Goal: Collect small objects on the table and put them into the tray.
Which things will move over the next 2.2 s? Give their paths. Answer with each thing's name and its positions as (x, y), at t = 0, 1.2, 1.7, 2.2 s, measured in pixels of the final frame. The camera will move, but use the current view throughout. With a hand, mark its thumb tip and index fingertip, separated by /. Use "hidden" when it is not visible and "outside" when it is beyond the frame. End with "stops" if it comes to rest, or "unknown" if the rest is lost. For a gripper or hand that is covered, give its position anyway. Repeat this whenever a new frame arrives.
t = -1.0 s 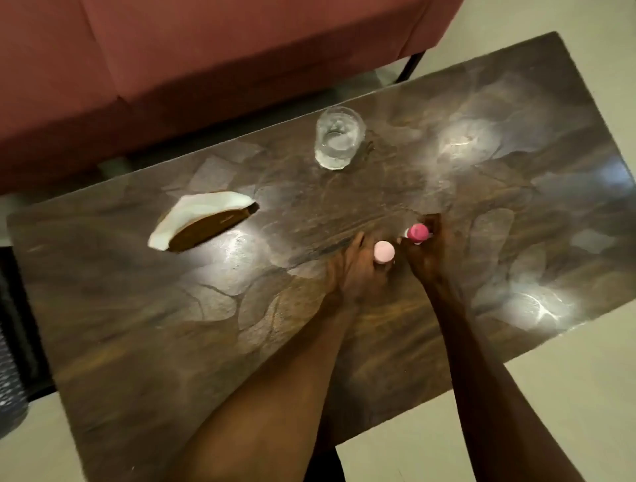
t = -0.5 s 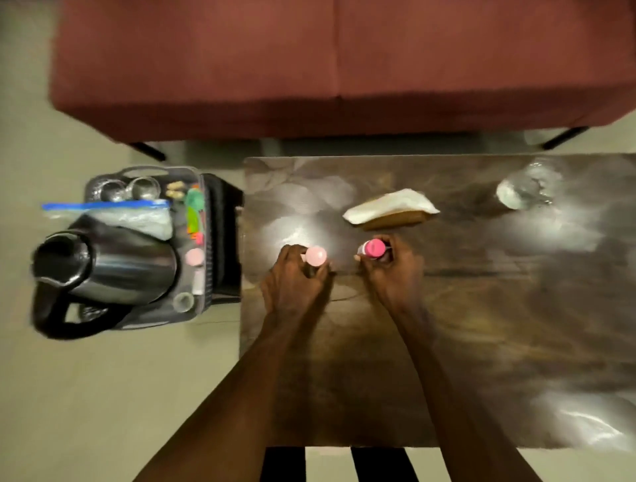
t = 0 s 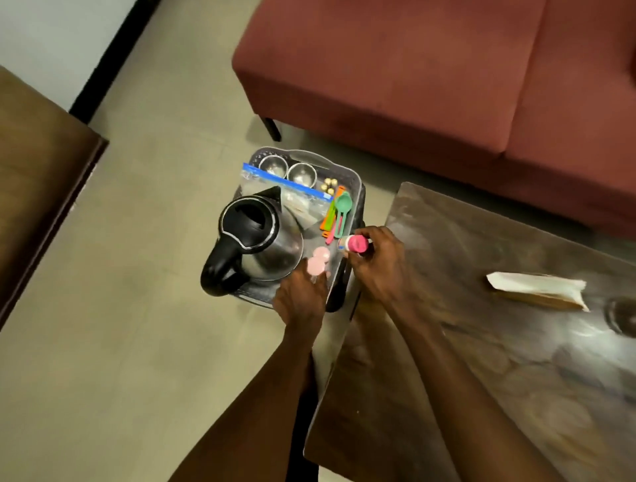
small bottle with hot pink cap: (356, 244) (351, 241) (306, 273) (300, 270)
left hand: (325, 269)/(308, 267) (325, 271)/(307, 260) (288, 293)/(285, 296) (286, 294)/(281, 291)
right hand: (350, 253)/(354, 237) (343, 251)/(353, 235) (301, 280)/(307, 264) (301, 275)/(306, 259)

